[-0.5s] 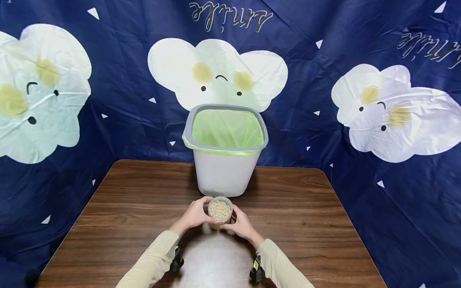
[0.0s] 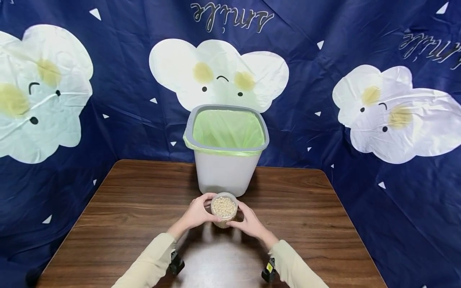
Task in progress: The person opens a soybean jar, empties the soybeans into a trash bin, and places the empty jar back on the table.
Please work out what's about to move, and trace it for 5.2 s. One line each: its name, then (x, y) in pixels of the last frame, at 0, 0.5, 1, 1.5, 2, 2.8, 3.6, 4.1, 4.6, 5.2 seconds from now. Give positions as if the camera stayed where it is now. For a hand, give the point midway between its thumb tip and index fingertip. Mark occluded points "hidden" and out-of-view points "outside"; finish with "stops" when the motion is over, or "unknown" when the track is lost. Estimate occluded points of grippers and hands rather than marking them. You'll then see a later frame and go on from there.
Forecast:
clear plastic soybean jar: (224, 212) (229, 207) (229, 206) (232, 208) (232, 208) (233, 205) (232, 215) (232, 204) (233, 201) (231, 200)
round translucent jar lid: (224, 206) (228, 201) (229, 200) (230, 200) (231, 201) (232, 200) (231, 207) (231, 198) (232, 195) (230, 194)
left hand: (214, 208) (216, 204) (216, 203) (218, 201) (220, 202) (221, 201) (219, 207) (219, 199) (216, 195) (218, 195)
right hand: (222, 212) (229, 207) (229, 205) (230, 206) (230, 206) (229, 205) (229, 212) (230, 204) (231, 200) (230, 200)

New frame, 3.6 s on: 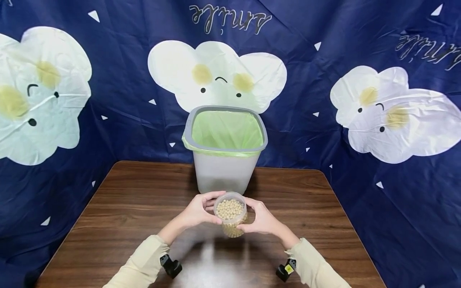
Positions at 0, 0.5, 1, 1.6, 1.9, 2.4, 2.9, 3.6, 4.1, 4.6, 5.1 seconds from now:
clear plastic soybean jar: (231, 215) (231, 204) (231, 202) (230, 200) (232, 202) (232, 200) (233, 203) (235, 199) (232, 205) (232, 199) (232, 204)
round translucent jar lid: (230, 207) (230, 199) (231, 195) (229, 195) (231, 195) (230, 194) (232, 196) (234, 193) (232, 199) (232, 191) (231, 198)
left hand: (218, 208) (218, 200) (214, 196) (217, 196) (215, 197) (218, 196) (218, 197) (220, 194) (219, 198) (219, 192) (220, 198)
right hand: (228, 213) (229, 204) (230, 201) (229, 200) (229, 200) (230, 200) (231, 202) (233, 198) (231, 204) (231, 198) (230, 204)

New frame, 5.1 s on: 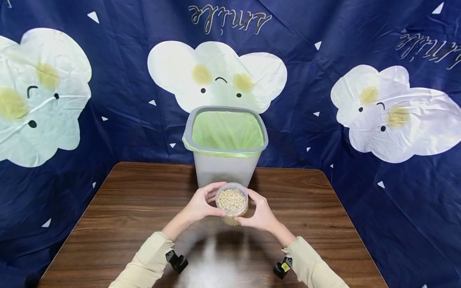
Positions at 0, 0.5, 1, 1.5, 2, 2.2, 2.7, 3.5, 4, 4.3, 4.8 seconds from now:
clear plastic soybean jar: (233, 205) (235, 206) (232, 208) (233, 207) (233, 207) (236, 207) (246, 203) (250, 207) (253, 205) (255, 204) (258, 201)
round translucent jar lid: (231, 198) (235, 199) (232, 200) (232, 199) (227, 191) (217, 187) (188, 190) (172, 215) (173, 220) stops
left hand: (220, 199) (220, 199) (221, 199) (222, 198) (215, 191) (206, 188) (176, 191) (163, 214) (162, 220) (159, 212) (166, 156)
right hand: (231, 204) (234, 204) (229, 207) (230, 206) (232, 205) (234, 205) (244, 203) (249, 206) (252, 205) (254, 204) (257, 201)

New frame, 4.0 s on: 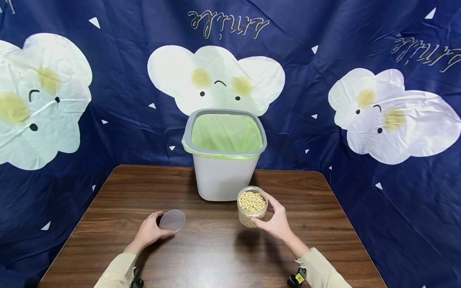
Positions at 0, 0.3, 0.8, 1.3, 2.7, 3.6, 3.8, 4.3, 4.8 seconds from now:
clear plastic soybean jar: (252, 206) (254, 206) (257, 202) (260, 198) (285, 127) (271, 119) (269, 122) stops
left hand: (161, 223) (158, 214) (166, 158) (184, 141) stops
right hand: (251, 207) (253, 206) (256, 203) (259, 199) (283, 126) (269, 119) (267, 121) stops

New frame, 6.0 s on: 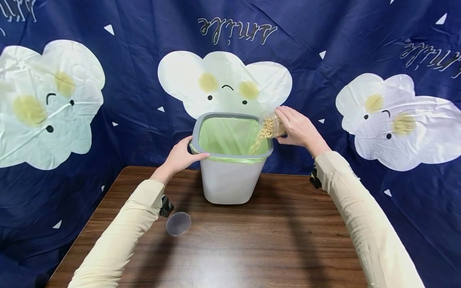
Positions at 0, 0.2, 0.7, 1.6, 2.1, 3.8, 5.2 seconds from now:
right hand: (271, 123) (270, 122) (270, 120) (268, 121) (266, 121) (262, 120) (275, 127)

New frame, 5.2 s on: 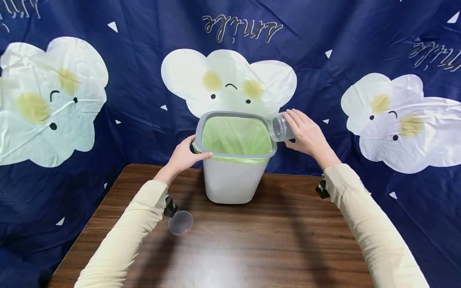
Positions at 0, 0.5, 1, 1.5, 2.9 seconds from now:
clear plastic soybean jar: (282, 127) (296, 136) (307, 152) (306, 177) (288, 216)
right hand: (280, 127) (295, 137) (307, 153) (305, 180) (286, 217)

